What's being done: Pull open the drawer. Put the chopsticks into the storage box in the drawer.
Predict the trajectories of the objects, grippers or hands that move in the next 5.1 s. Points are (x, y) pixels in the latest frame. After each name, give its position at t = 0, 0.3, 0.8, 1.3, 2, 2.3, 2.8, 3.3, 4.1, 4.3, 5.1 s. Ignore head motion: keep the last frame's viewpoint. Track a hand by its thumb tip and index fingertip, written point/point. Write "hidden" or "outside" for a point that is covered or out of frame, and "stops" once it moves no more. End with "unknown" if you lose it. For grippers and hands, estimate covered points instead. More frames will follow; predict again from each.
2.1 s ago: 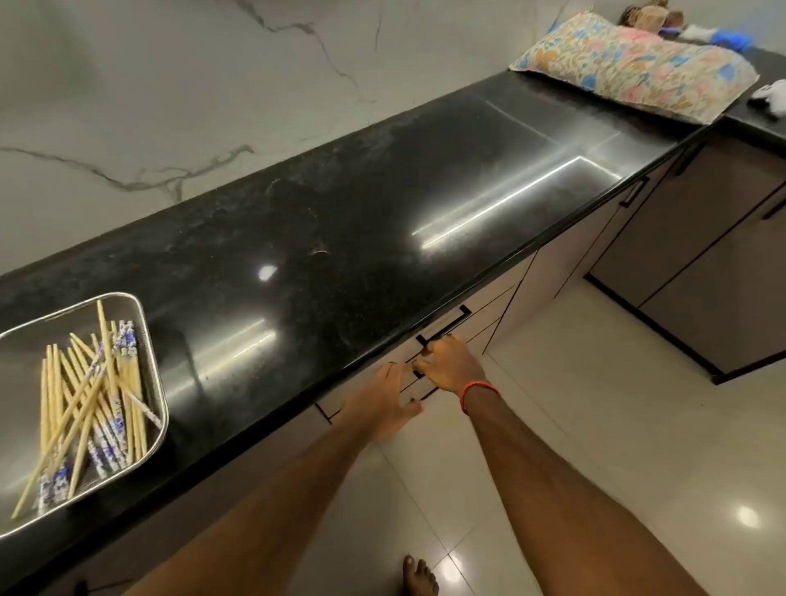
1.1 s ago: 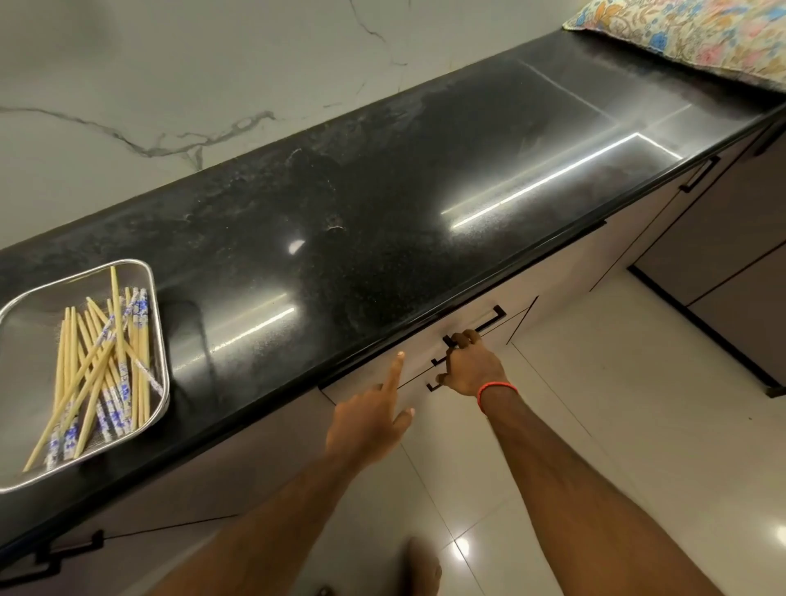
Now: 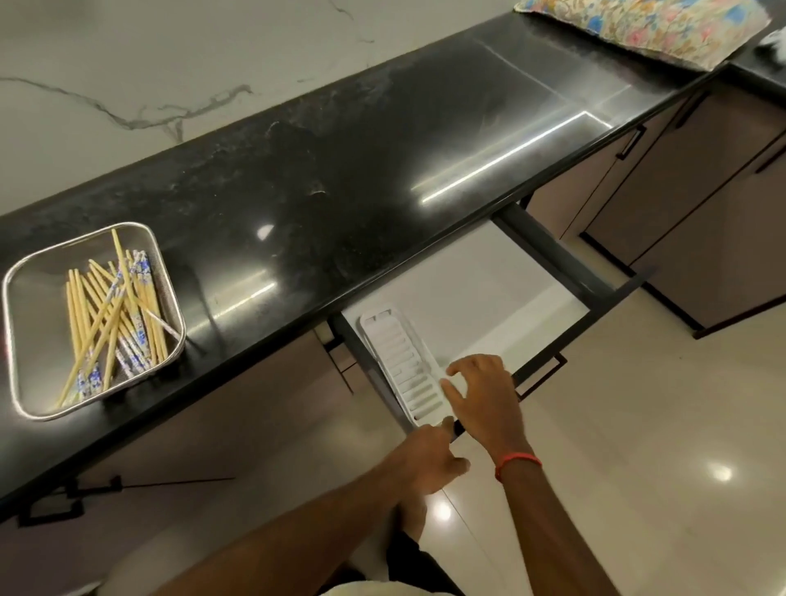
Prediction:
kitchen drawer with white interior: (481, 320) (487, 327) (476, 337) stops
bunch of blue-patterned wooden chopsticks: hidden hidden hidden hidden hidden hidden (96, 277) (96, 267) (12, 343) outside (9, 365)
left hand: (469, 466)/(458, 437) (446, 483)/(438, 464) (363, 472)/(358, 447) (319, 405)/(307, 360) (174, 390)/(157, 344) (106, 357)/(98, 325) (50, 302)/(54, 297) (41, 293)/(79, 304) outside/(42, 314) outside/(29, 317) outside/(9, 329)
right hand: (440, 382)/(445, 374) (389, 423)/(406, 406) (410, 453)/(427, 444) (311, 401)/(331, 364) (189, 382)/(200, 349) (120, 347)/(137, 323) (88, 293)/(116, 295) (93, 273)/(99, 281) (65, 303)/(74, 293) (78, 312)/(88, 310) (18, 311)/(45, 309)

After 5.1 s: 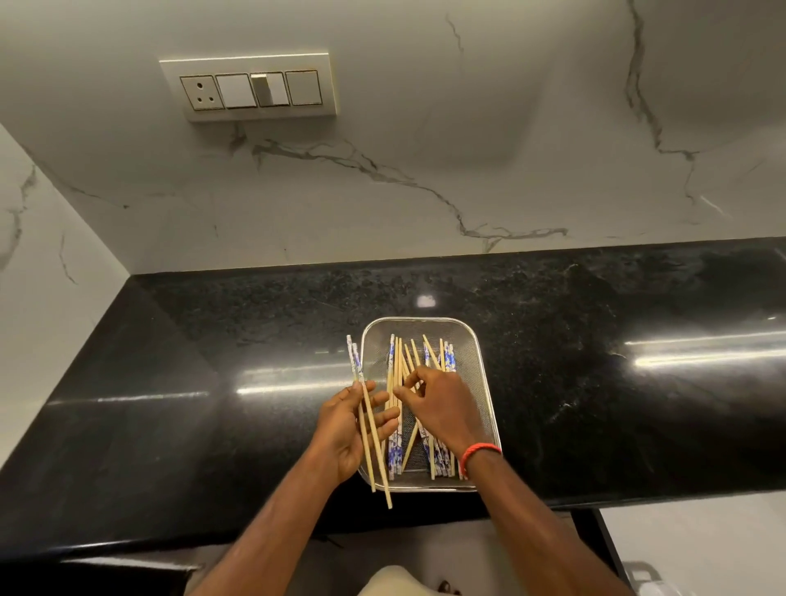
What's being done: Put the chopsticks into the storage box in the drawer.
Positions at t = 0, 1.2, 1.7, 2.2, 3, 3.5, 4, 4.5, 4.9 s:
bunch of blue-patterned wooden chopsticks: (367, 420) (440, 440) (514, 492) (605, 547) outside outside outside outside outside
left hand: (359, 385)/(378, 389) (444, 403)/(463, 402) (521, 464)/(551, 478) (609, 515)/(647, 541) outside outside outside outside outside
right hand: (396, 382)/(406, 385) (438, 437)/(439, 447) (520, 481)/(509, 490) (598, 539)/(591, 530) outside outside outside outside outside

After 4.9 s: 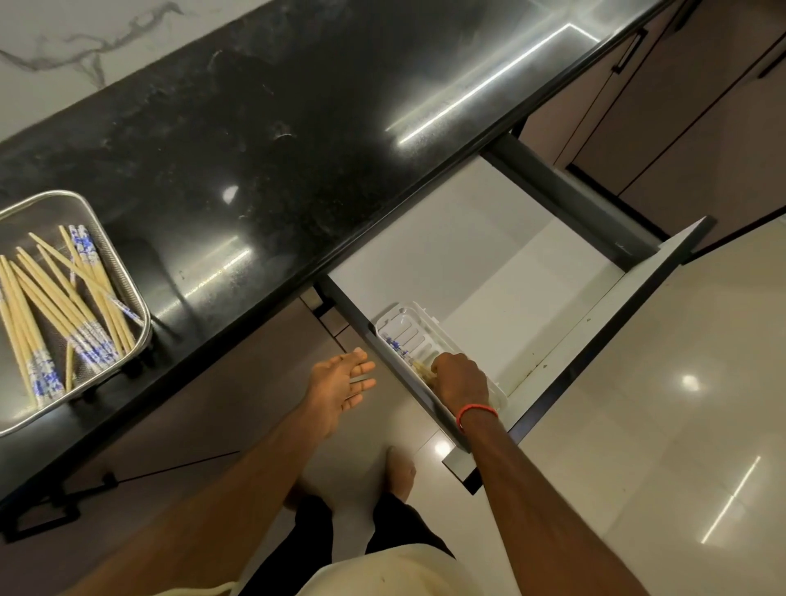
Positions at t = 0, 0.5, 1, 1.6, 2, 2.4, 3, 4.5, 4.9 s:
left hand: (361, 354)/(368, 357) (355, 361)/(363, 363) (355, 359)/(361, 363) (323, 353)/(332, 357) (308, 356)/(317, 360) (269, 329)/(282, 335) (68, 296)/(94, 298) outside outside
right hand: (441, 372)/(440, 376) (439, 376)/(438, 379) (441, 374)/(438, 372) (412, 356)/(412, 350) (415, 360)/(410, 360) (327, 334)/(331, 321) (87, 294)/(98, 287) (29, 299)/(43, 287) (69, 288)/(79, 292)

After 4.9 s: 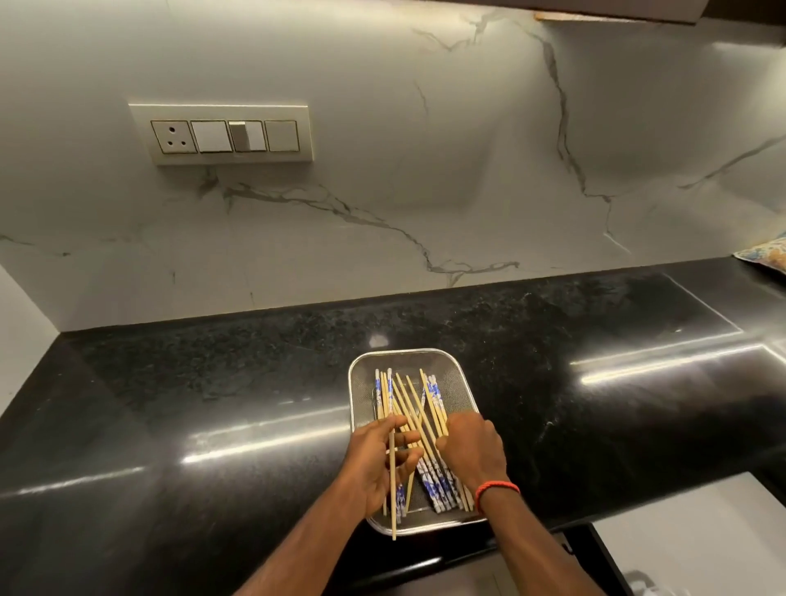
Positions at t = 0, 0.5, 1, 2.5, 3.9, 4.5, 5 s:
bunch of blue-patterned wooden chopsticks: (392, 452) (394, 443) (391, 436) (446, 459) outside outside outside
left hand: (396, 419)/(409, 425) (393, 405)/(416, 417) (390, 405)/(402, 404) (450, 427)/(460, 431) (701, 590)/(702, 585) outside outside
right hand: (443, 429)/(447, 436) (414, 411)/(415, 409) (385, 437)/(389, 428) (445, 474)/(444, 469) outside outside outside

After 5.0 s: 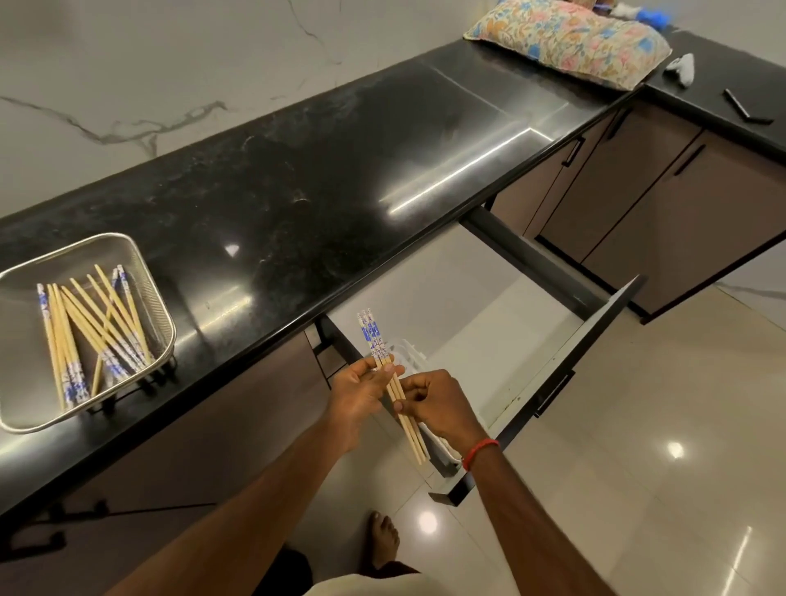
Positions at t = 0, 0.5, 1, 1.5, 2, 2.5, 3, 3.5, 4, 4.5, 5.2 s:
bunch of blue-patterned wooden chopsticks: (394, 387) (405, 381) (424, 385) (417, 398) (417, 396) (422, 391) (419, 393) (414, 399) (412, 398) (413, 400) (394, 392)
left hand: (392, 366)/(394, 360) (399, 360)/(398, 358) (355, 371)/(369, 380) (358, 383)/(370, 390) (353, 387)/(366, 396) (351, 401)/(364, 411) (347, 406)/(361, 416) (342, 404)/(355, 413) (330, 390)/(345, 398) (321, 392)/(335, 398) (298, 369)/(312, 376)
right hand: (392, 404)/(390, 389) (404, 388)/(403, 378) (432, 394)/(433, 397) (429, 398)/(428, 399) (424, 399)/(429, 400) (426, 393)/(425, 389) (420, 393)/(420, 388) (414, 396)/(412, 396) (410, 395)/(407, 398) (409, 396)/(404, 393) (359, 375)/(360, 358)

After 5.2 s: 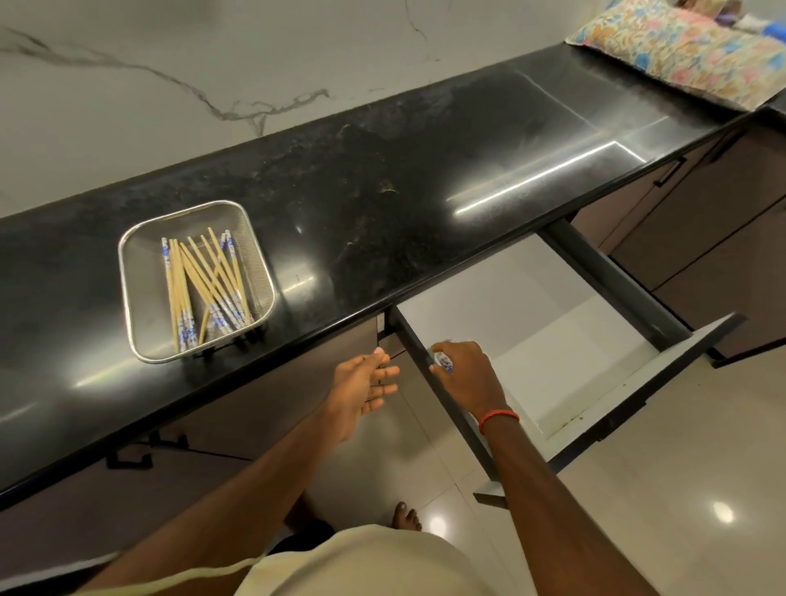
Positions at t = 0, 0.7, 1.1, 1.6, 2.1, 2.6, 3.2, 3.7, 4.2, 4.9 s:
bunch of blue-patterned wooden chopsticks: hidden hidden hidden (220, 277) (142, 294) (133, 304) (121, 299) (141, 302) (135, 305) (153, 297)
left hand: (380, 350)/(391, 359) (259, 277)/(276, 278) (171, 260)/(191, 264) (113, 273)/(140, 276) (138, 278)/(157, 282) (128, 283)/(145, 282) (117, 281)/(142, 279) (124, 281)/(148, 278) (122, 281)/(148, 280) (148, 275)/(169, 269)
right hand: (431, 365)/(433, 349) (304, 284)/(304, 274) (220, 265)/(227, 261) (221, 287)/(221, 282) (146, 322)/(144, 301) (205, 270)/(210, 258) (141, 265)/(120, 255) (186, 271)/(182, 260) (181, 253)/(163, 242) (150, 251)/(155, 246)

